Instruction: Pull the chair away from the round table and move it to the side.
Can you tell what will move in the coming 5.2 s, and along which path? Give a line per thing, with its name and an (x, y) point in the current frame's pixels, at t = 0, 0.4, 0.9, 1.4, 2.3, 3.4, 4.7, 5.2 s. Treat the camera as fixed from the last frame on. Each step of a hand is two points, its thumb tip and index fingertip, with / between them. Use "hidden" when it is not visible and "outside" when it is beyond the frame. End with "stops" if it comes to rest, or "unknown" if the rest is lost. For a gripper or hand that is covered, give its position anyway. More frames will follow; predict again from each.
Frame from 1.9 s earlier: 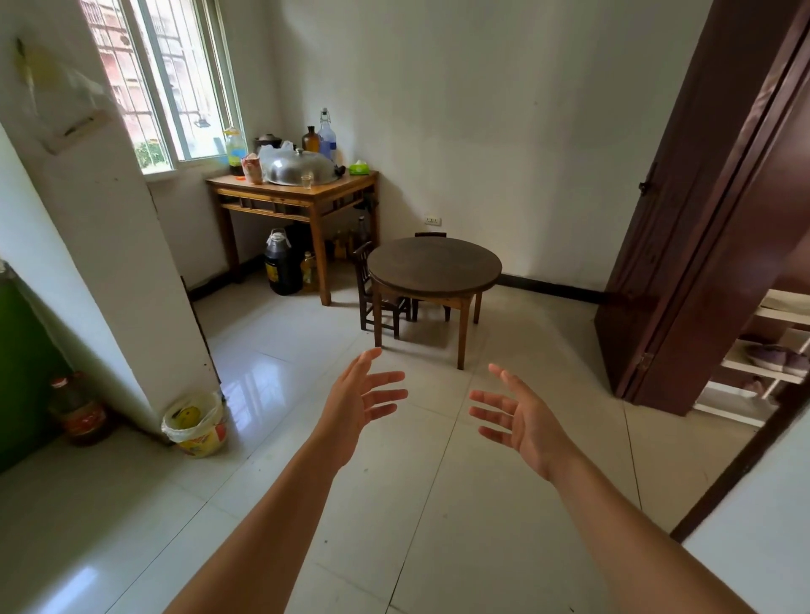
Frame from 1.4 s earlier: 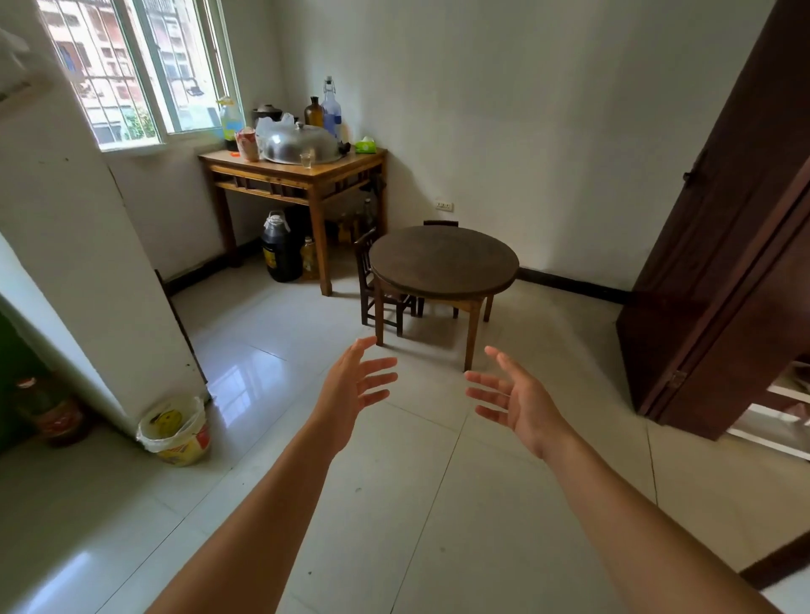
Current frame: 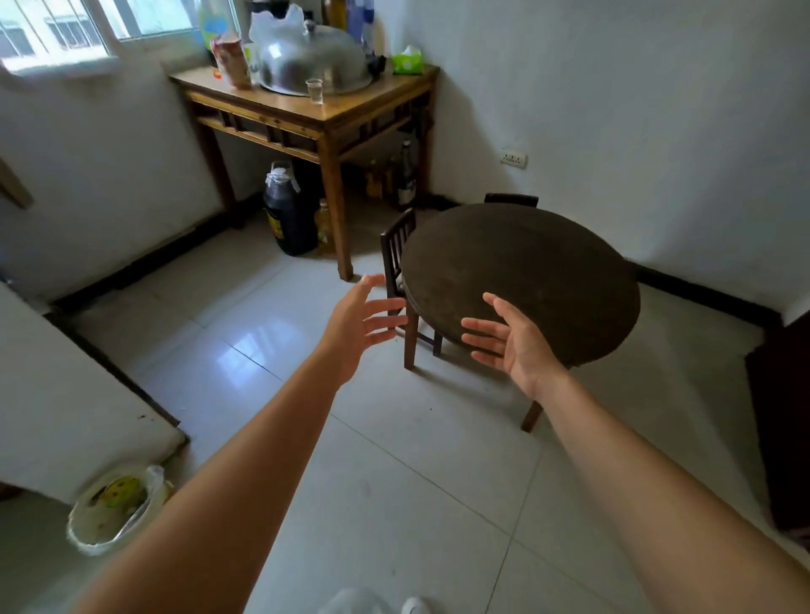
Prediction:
small dark wooden chair with chipped seat: (401, 272) (401, 272) (401, 272) (401, 272) (401, 272) (411, 250) (374, 206) (378, 205)
left hand: (373, 275)/(391, 281) (353, 211)/(367, 218) (338, 143)/(348, 154) (350, 125)/(358, 132) (385, 158)/(391, 164) (404, 205)/(410, 197) (383, 175)/(386, 168) (393, 142)/(398, 139)
right hand: (491, 297)/(480, 293) (447, 231)/(440, 232) (405, 168)/(404, 173) (399, 142)/(400, 149) (398, 173)/(409, 178) (382, 215)/(402, 206) (358, 181)/(370, 182) (386, 152)/(399, 154)

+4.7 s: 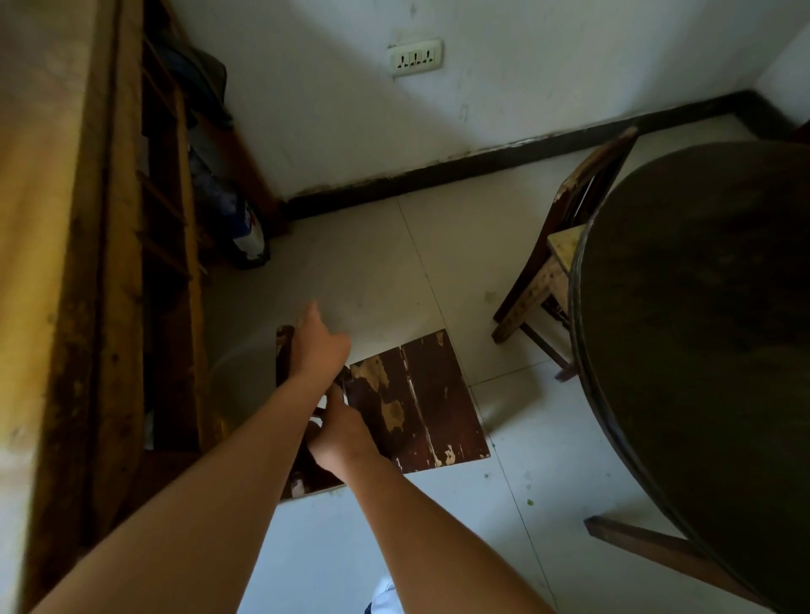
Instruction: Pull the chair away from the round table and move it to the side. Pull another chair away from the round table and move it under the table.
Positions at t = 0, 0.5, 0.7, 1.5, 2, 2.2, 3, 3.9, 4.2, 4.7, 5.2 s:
small dark wooden chair with chipped seat: (373, 408) (420, 352) stops
left hand: (338, 333)/(309, 300) (397, 273)/(367, 234) (464, 209)/(434, 175) unknown
right hand: (306, 421)/(322, 379) (407, 330)/(429, 288) (532, 285)/(563, 232) unknown

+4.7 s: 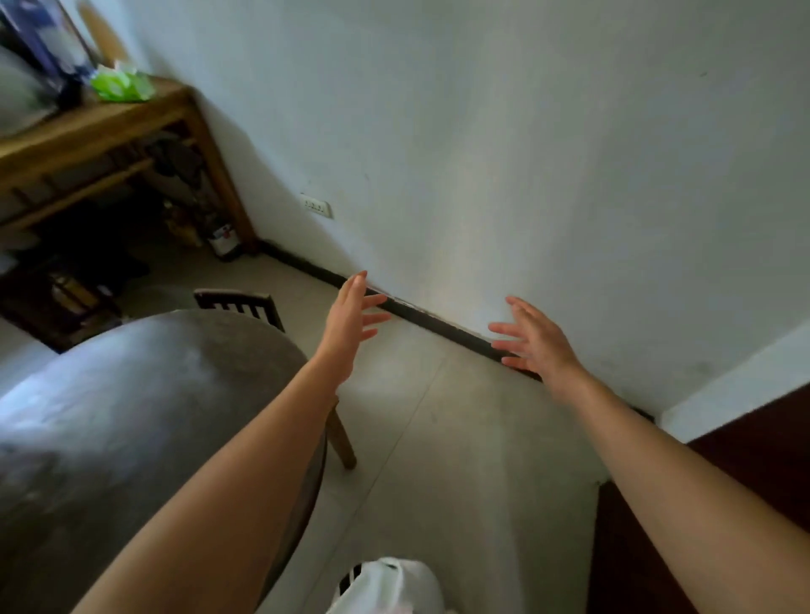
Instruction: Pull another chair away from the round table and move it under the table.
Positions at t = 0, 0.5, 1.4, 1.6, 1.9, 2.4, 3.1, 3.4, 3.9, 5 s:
small dark wooden chair with chipped seat: (240, 308) (240, 308) (240, 308) (240, 308) (240, 308) (253, 321) (250, 307) (250, 287) (241, 270) (241, 272)
left hand: (360, 274)/(367, 270) (335, 223)/(348, 224) (273, 185)/(280, 192) (240, 198)/(245, 207) (203, 227)/(206, 237) (220, 284)/(207, 300) (210, 262)/(205, 271) (208, 235)/(205, 245) (207, 209)/(200, 226) (203, 202)/(197, 217)
right hand: (512, 302)/(504, 295) (445, 216)/(438, 221) (341, 137)/(330, 156) (300, 149)/(291, 168) (243, 187)/(239, 201) (238, 287)/(224, 286) (231, 265)/(208, 261) (231, 238)/(205, 236) (231, 219)/(208, 217) (220, 213)/(208, 211)

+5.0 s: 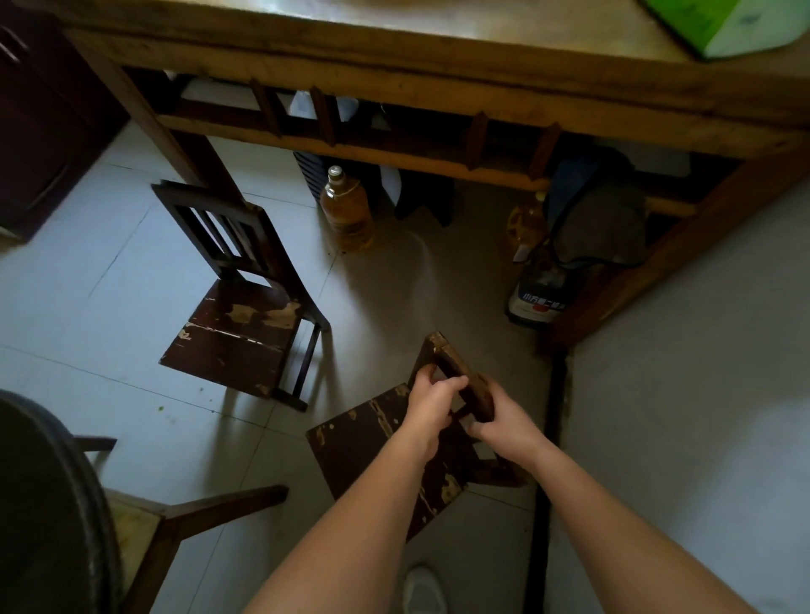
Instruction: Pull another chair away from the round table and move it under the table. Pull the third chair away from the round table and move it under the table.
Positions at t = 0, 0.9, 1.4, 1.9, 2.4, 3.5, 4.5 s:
small dark wooden chair with chipped seat: (411, 449) (410, 455) (410, 455) (410, 455) (420, 452) (516, 369) (498, 392)
left hand: (465, 378)/(439, 362) (149, 275)/(170, 265) (270, 297)/(284, 289) (444, 378)/(437, 358) (473, 367)/(443, 352) (597, 267)/(536, 248) (425, 217)/(414, 214)
right hand: (462, 425)/(471, 373) (246, 246)/(276, 223) (386, 309)/(408, 289) (534, 407)/(535, 378) (481, 430)/(498, 380) (607, 326)/(590, 280) (478, 252)/(493, 228)

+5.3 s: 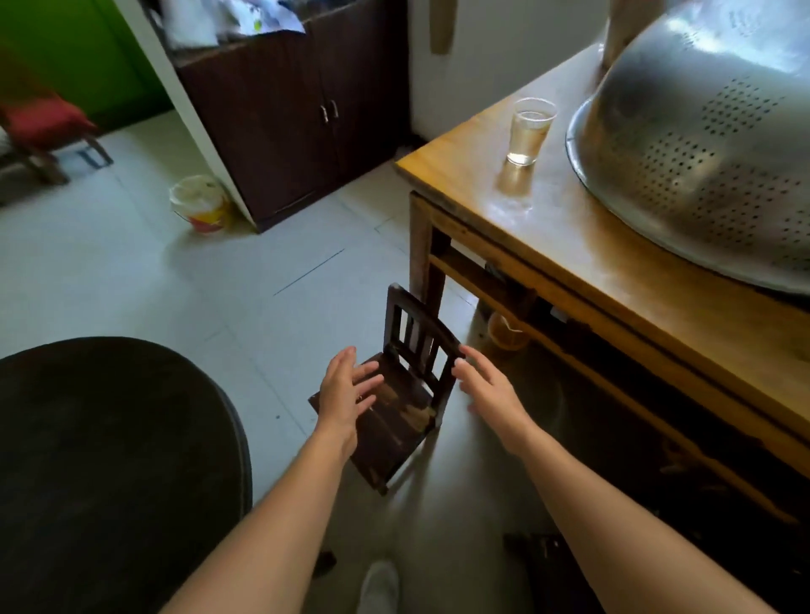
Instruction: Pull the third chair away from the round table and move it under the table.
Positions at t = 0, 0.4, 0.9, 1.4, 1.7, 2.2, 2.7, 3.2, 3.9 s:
small dark wooden chair with chipped seat: (399, 392) (399, 392) (399, 392) (391, 382) (389, 379) (399, 382) (472, 409) (548, 469) (552, 480)
left hand: (351, 348)/(357, 346) (326, 314)/(345, 318) (392, 315)/(405, 320) (406, 313)/(414, 315) (415, 319)/(418, 316) (436, 335)/(435, 326) (528, 388)/(533, 372) (629, 457)/(629, 444) (624, 435)/(622, 433)
right hand: (455, 358)/(457, 341) (459, 313)/(445, 318) (448, 320)/(454, 317) (433, 338)/(441, 322) (437, 345)/(435, 327) (448, 365)/(446, 345) (535, 428)/(538, 401) (626, 511)/(631, 475) (673, 479)/(677, 465)

